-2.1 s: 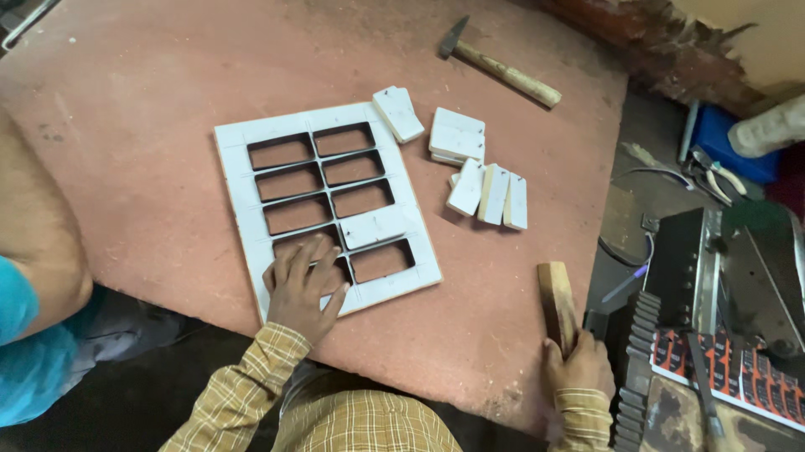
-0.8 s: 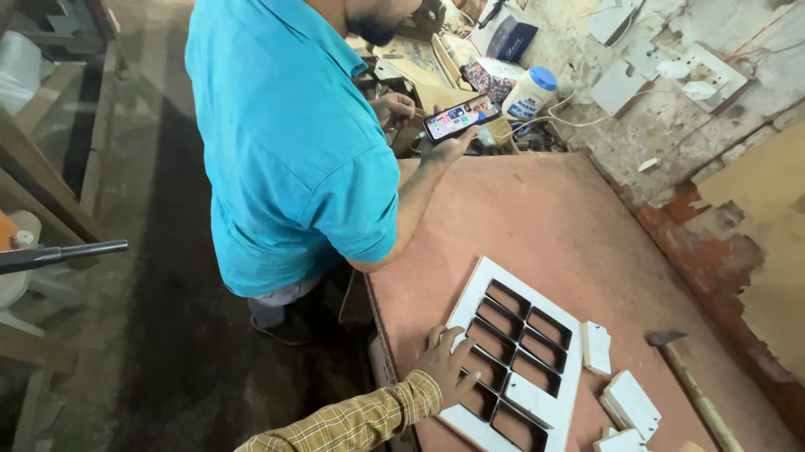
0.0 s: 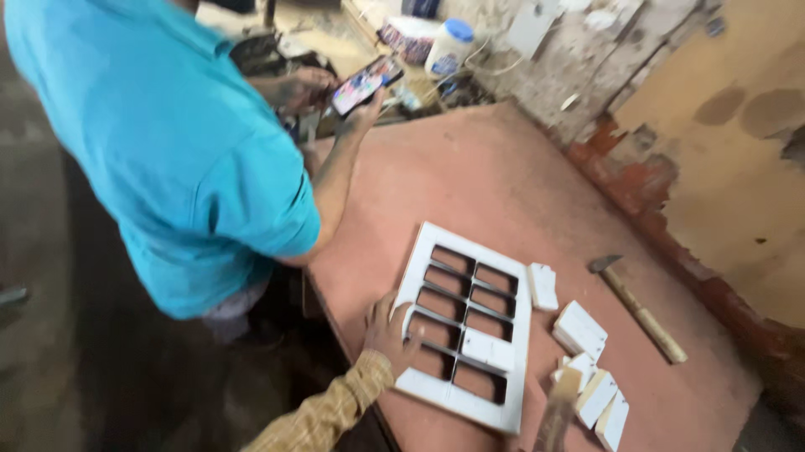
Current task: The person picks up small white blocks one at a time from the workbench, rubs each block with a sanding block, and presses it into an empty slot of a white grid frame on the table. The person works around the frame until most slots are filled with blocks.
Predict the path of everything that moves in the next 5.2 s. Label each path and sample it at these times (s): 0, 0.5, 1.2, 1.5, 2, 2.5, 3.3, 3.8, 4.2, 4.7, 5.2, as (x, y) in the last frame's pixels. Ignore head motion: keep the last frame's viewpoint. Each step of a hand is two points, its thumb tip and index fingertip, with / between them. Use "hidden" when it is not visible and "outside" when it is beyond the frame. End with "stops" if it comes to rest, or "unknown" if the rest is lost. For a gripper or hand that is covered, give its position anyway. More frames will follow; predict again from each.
wooden stick: (556, 414) (554, 411) (522, 398) (548, 402) (536, 425) (533, 432) (518, 434) (519, 437) (512, 423) (564, 439) (508, 408)
left hand: (421, 330)/(410, 300) (431, 345)/(416, 312) (493, 374)/(506, 347) (492, 372)/(507, 354) (490, 370)/(505, 350) (478, 365)/(497, 349) (469, 409)/(486, 347) (469, 396)/(473, 341) stops
right hand: (557, 370)/(552, 366) (559, 374)/(558, 368) (556, 372)/(558, 363) (546, 381)/(550, 371) (531, 427)/(539, 409) (528, 446)/(542, 419) (510, 450)/(528, 422) (524, 451)/(548, 427) (506, 445)/(533, 411) (540, 450)/(563, 429) (493, 442)/(521, 409)

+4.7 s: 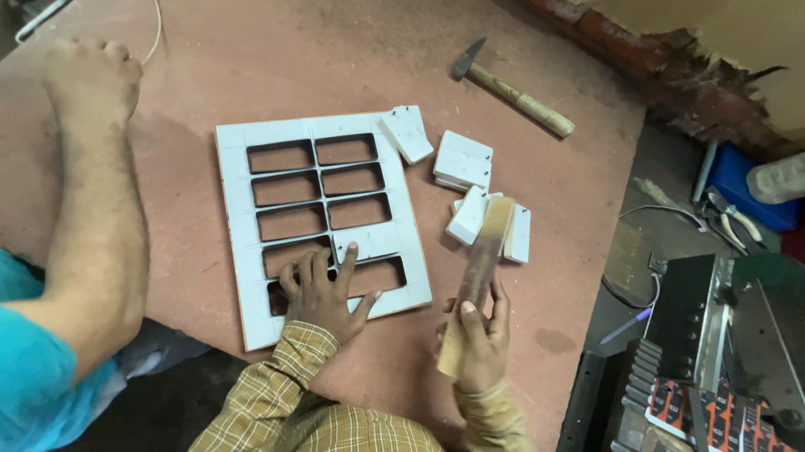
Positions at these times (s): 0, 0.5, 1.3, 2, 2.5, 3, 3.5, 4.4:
wooden stick: (477, 284) (416, 286) (470, 320) (496, 329) (537, 340) (537, 340) (545, 351) (578, 307)
left hand: (376, 294)/(351, 245) (375, 294)/(351, 243) (377, 286)/(374, 246) (468, 281)/(467, 272) (483, 253)/(524, 187) (493, 275)/(536, 225) (413, 378)/(438, 335) (378, 305)/(387, 265)
right hand: (458, 308)/(475, 270) (413, 326)/(430, 277) (460, 357)/(492, 324) (491, 372)/(520, 360) outside outside (526, 413)/(559, 399) (509, 372)/(529, 354)

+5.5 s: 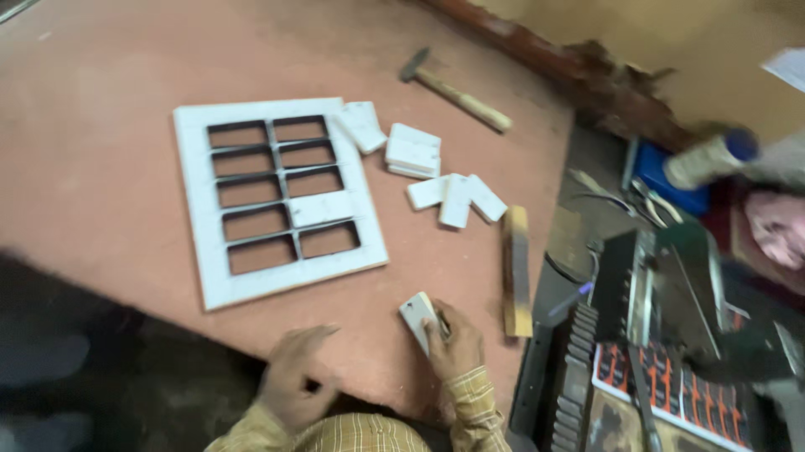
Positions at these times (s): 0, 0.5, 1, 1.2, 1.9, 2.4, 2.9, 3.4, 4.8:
white block: (423, 321) (437, 319) (437, 319) (437, 319) (433, 314) (443, 330) (443, 330) (443, 330) (360, 247)
white block: (362, 127) (360, 125) (377, 102) (399, 101) (412, 107) stops
left hand: (341, 373)/(334, 364) (204, 395)/(193, 379) outside outside (302, 314)/(302, 267) (328, 275)/(321, 238) (308, 248)/(313, 203) (311, 237)/(320, 194) (302, 302)/(287, 265)
right hand: (427, 319)/(439, 298) (358, 150)/(360, 122) (344, 106)/(375, 88) (362, 115)/(384, 78) (416, 324)/(440, 293) (388, 329)/(407, 299) (301, 300)/(304, 245) (312, 288)/(309, 251) (351, 262)/(357, 229)

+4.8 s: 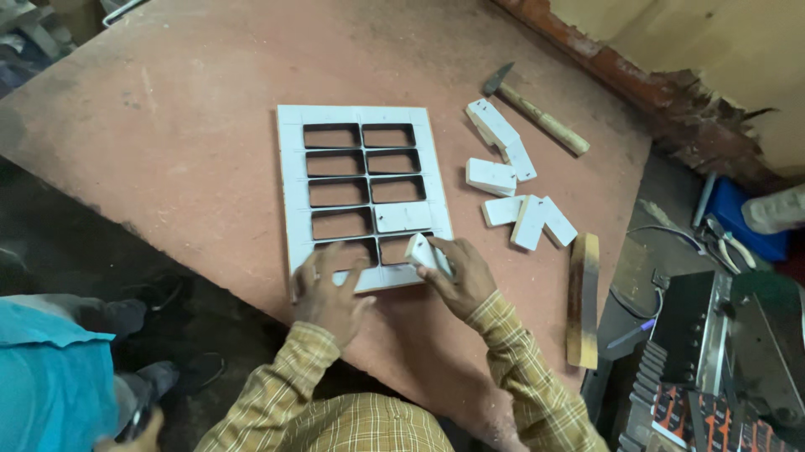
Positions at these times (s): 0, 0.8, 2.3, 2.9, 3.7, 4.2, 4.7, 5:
wooden stick: (584, 300) (584, 300) (583, 287) (491, 310) (526, 277) (546, 278) (525, 294) (533, 284)
white block: (428, 256) (400, 249) (414, 241) stops
left hand: (369, 304)/(360, 266) (321, 308)/(282, 260) (378, 312)/(377, 252) (392, 293)/(400, 247) (386, 291)/(392, 248) (385, 294)/(409, 290) (398, 243)/(426, 252) (390, 287)/(391, 253)
right hand: (425, 272)/(433, 240) (409, 242)/(388, 234) (560, 309)/(600, 308) (486, 338)/(490, 303) (505, 315)/(520, 282) (489, 331)/(515, 294) (467, 346)/(491, 299) (494, 354)/(535, 314)

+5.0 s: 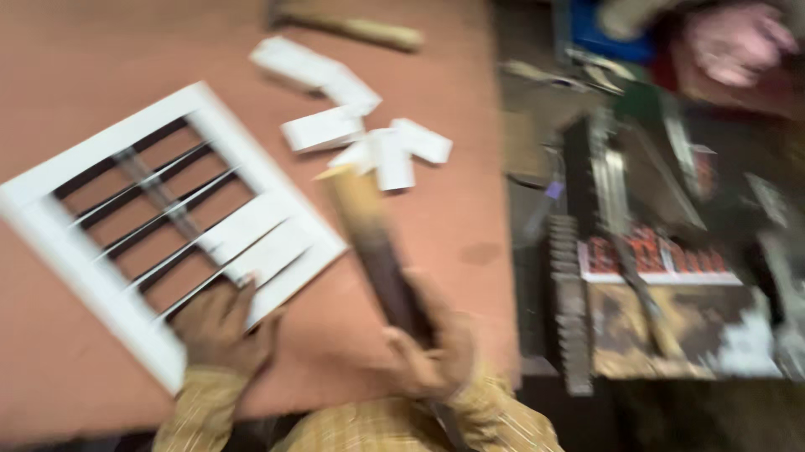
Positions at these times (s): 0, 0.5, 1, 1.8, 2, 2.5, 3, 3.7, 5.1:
wooden stick: (381, 266) (366, 253) (306, 271) (374, 271) (375, 269) (314, 272) (266, 294) stops
white grid frame: (174, 229) (174, 229) (174, 229) (136, 197) (115, 193) (32, 187) (34, 216) (28, 223) (67, 209)
white block: (424, 141) (424, 141) (424, 141) (424, 141) (424, 141) (424, 141) (415, 139) (298, 174) hidden
white block: (296, 63) (296, 63) (296, 63) (296, 63) (296, 63) (296, 63) (296, 63) (296, 63) (255, 92)
left hand: (279, 310)/(256, 278) (284, 310)/(261, 276) (268, 321)/(229, 297) (206, 289)/(177, 274) (169, 292)/(151, 271) (74, 295)/(52, 280) (92, 324)/(53, 308) (99, 331)/(57, 312) (111, 338)/(84, 297)
right hand: (399, 333)/(418, 274) (366, 307)/(384, 257) (332, 302)/(325, 260) (401, 309)/(405, 283) (403, 306)/(404, 287) (342, 311)/(347, 282) (378, 172)/(409, 128) (276, 160)/(300, 110) (216, 98)/(259, 71)

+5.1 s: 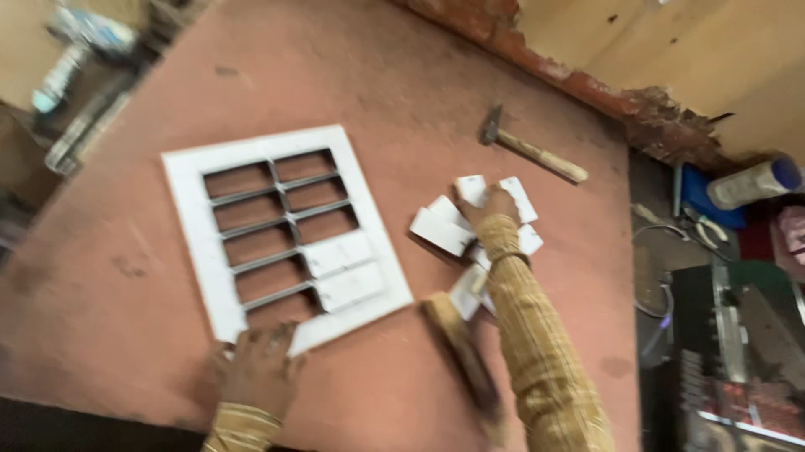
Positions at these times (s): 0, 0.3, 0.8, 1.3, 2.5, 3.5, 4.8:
wooden stick: (463, 362) (463, 362) (463, 362) (463, 362) hidden (460, 372) (388, 268)
white grid frame: (288, 239) (301, 238) (282, 274) (282, 274) (292, 274) (277, 271) (271, 271)
white block: (473, 191) (433, 215) (351, 304) (344, 300) (319, 253) (325, 248) (318, 250)
left hand: (302, 361)/(292, 319) (289, 373)/(292, 335) (308, 247)/(311, 219) (326, 225)/(341, 227) (193, 256)/(196, 183) (315, 272)/(315, 235) (234, 264)/(205, 227)
right hand: (450, 190)/(484, 178) (427, 209)/(425, 221) (345, 323)/(357, 281) (338, 320)/(355, 285) (327, 278)/(306, 239) (476, 392)/(467, 380) (383, 325)/(410, 279)

